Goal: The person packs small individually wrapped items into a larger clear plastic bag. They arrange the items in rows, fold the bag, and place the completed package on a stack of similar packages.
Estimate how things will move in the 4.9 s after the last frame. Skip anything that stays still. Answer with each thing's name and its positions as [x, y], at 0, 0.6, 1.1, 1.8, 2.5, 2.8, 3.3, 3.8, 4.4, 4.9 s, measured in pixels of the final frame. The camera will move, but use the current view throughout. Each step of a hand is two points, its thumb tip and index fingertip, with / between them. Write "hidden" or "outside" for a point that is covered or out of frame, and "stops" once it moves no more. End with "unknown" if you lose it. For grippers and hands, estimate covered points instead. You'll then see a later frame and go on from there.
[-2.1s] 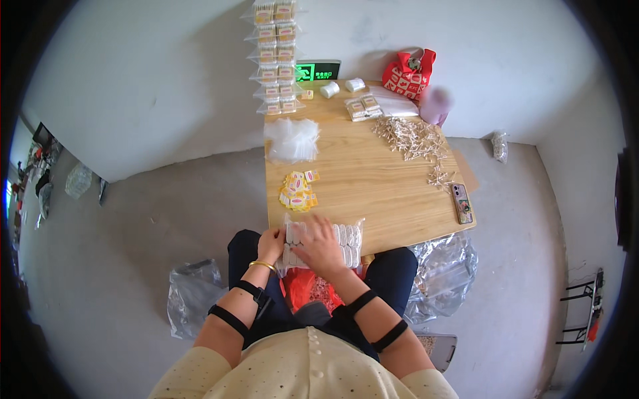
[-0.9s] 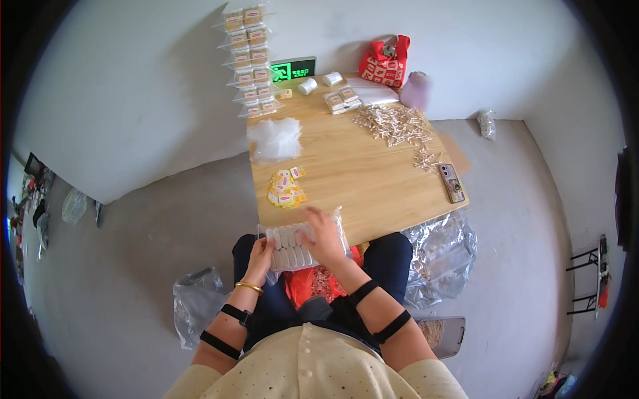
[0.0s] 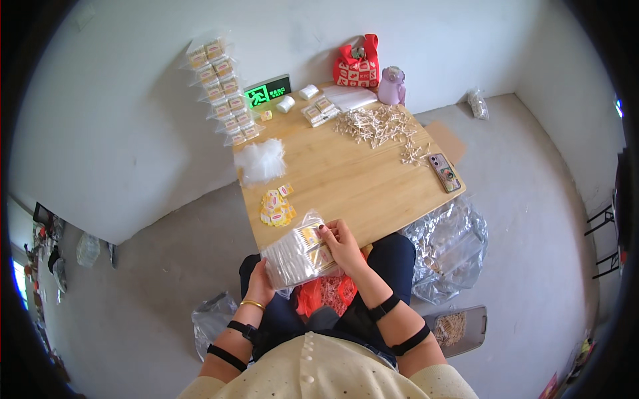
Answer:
large clear plastic bag of cotton swab packets: [299, 254] [295, 261] [299, 259] [276, 234] [256, 228] [259, 227] [283, 223] [276, 224] [285, 224] [286, 230]
left hand: [265, 258]/[278, 254] [268, 254]/[284, 247] [261, 248]/[278, 240] [246, 243]/[263, 232] [226, 242]/[239, 225] [223, 249]/[228, 231] [225, 269]/[222, 234] [209, 226]/[213, 218] [200, 221]/[220, 219] [198, 221]/[212, 221]
right hand: [320, 227]/[323, 229] [298, 227]/[296, 243] [305, 226]/[311, 241] [278, 253]/[290, 204] [279, 235]/[269, 211] [309, 220]/[294, 205] [351, 199]/[347, 173] [351, 217]/[348, 181] [358, 223]/[366, 181] [367, 209]/[343, 197]

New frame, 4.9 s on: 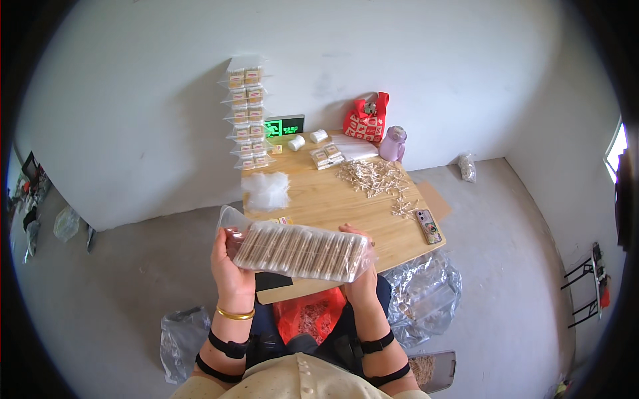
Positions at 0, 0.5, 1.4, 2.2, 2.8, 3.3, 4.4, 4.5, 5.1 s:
large clear plastic bag of cotton swab packets: [298, 250] [282, 246] [281, 253] [290, 277] stops
left hand: [217, 228]/[231, 231] [218, 236]/[229, 229] [216, 242]/[230, 238] [260, 260]/[263, 255] [270, 267]/[270, 268] [270, 267]/[268, 270] [271, 274]/[268, 273] stops
right hand: [367, 243]/[347, 232] [350, 233]/[323, 229] [342, 244]/[325, 235] [323, 255]/[319, 268] [317, 264]/[330, 264] [319, 266]/[329, 263] [327, 274]/[329, 269] stops

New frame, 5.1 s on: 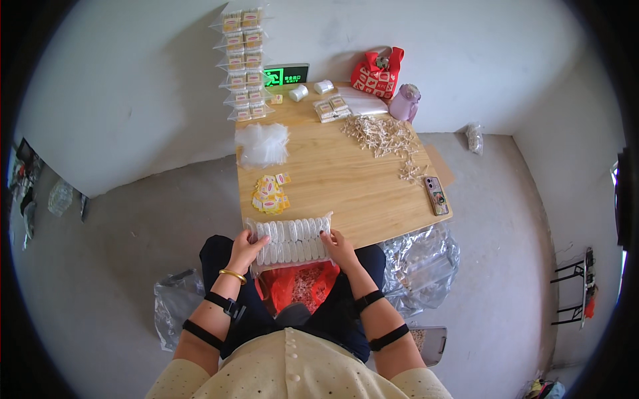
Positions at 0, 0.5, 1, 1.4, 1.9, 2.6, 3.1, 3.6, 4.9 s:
large clear plastic bag of cotton swab packets: [291, 241] [291, 237] [287, 242] [293, 240] [292, 237] [293, 231] [305, 237] [308, 239] [306, 243]
left hand: [268, 238]/[258, 238] [274, 232]/[256, 227] [267, 239]/[254, 234] [274, 238]/[258, 230] [271, 226]/[259, 234] [300, 208]/[293, 220] [317, 216]/[308, 223] [305, 236]/[313, 214] [301, 233]/[302, 216]
right hand: [324, 234]/[327, 234] [323, 227]/[323, 234] [307, 230]/[332, 219] [312, 226]/[331, 222] [324, 219]/[328, 221] [319, 221]/[311, 226] [326, 221]/[325, 218] [313, 219]/[324, 221] [309, 207]/[309, 211]

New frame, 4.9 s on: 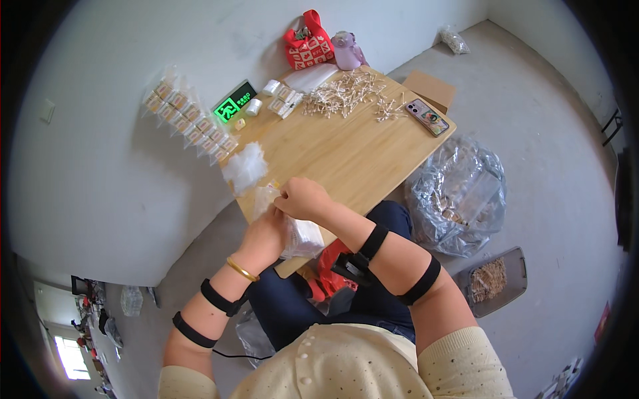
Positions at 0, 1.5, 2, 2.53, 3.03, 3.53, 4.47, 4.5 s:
left hand: [287, 228]/[282, 213] [275, 250]/[277, 248] [278, 252]/[278, 250] [281, 251]/[281, 251] stops
right hand: [280, 203]/[287, 205] [330, 212]/[318, 198] [329, 220]/[315, 205] [322, 225]/[308, 212] [314, 231]/[301, 217] [304, 236]/[292, 224] [292, 248]/[277, 234] [291, 248]/[277, 235]

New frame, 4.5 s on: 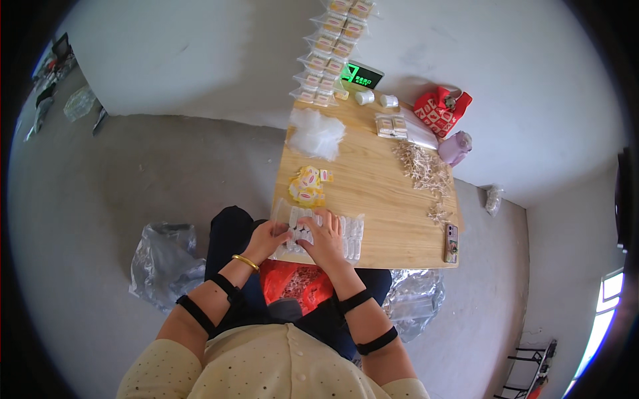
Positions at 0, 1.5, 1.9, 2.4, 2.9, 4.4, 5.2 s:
large clear plastic bag of cotton swab packets: [321, 235] [315, 251] [316, 252] [318, 245] [317, 240] [357, 257] [358, 255]
small cotton swab packets with yellow labels: [390, 124] [390, 124] [381, 124] [351, 165] [273, 184] [406, 260] hidden
left hand: [290, 235]/[285, 231] [278, 245]/[277, 248] [279, 245]/[278, 249] [282, 239]/[280, 246] [264, 218]/[280, 226] [376, 272]/[379, 269] [372, 283]/[373, 278]
right hand: [301, 241]/[303, 221] [397, 129]/[409, 128] [379, 129]/[389, 132] [351, 176]/[361, 171] [280, 195]/[287, 177] [402, 243]/[413, 233] [382, 237]/[387, 238]

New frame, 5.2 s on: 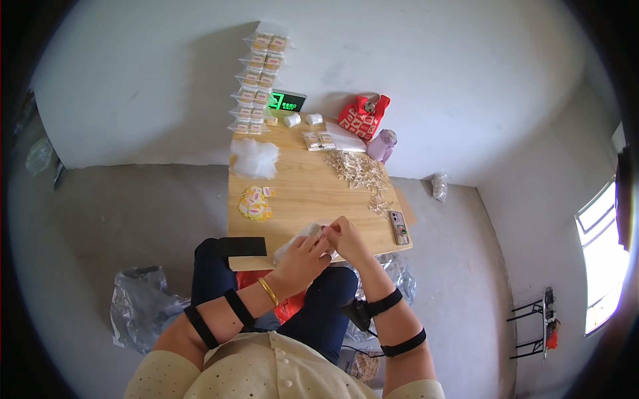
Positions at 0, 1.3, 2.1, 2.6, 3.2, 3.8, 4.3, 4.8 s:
left hand: [325, 263]/[324, 259] [317, 272]/[322, 258] [303, 267]/[308, 256] [302, 262]/[328, 245] [312, 265]/[329, 242] [311, 255]/[311, 240] [307, 238]/[306, 234] [305, 232]/[305, 226]
right hand: [325, 227]/[331, 228] [329, 243]/[339, 231] [327, 250]/[329, 238] [336, 246]/[340, 249] [333, 224]/[333, 228] [331, 220]/[329, 226] [330, 223]/[338, 213] [321, 231]/[319, 229]

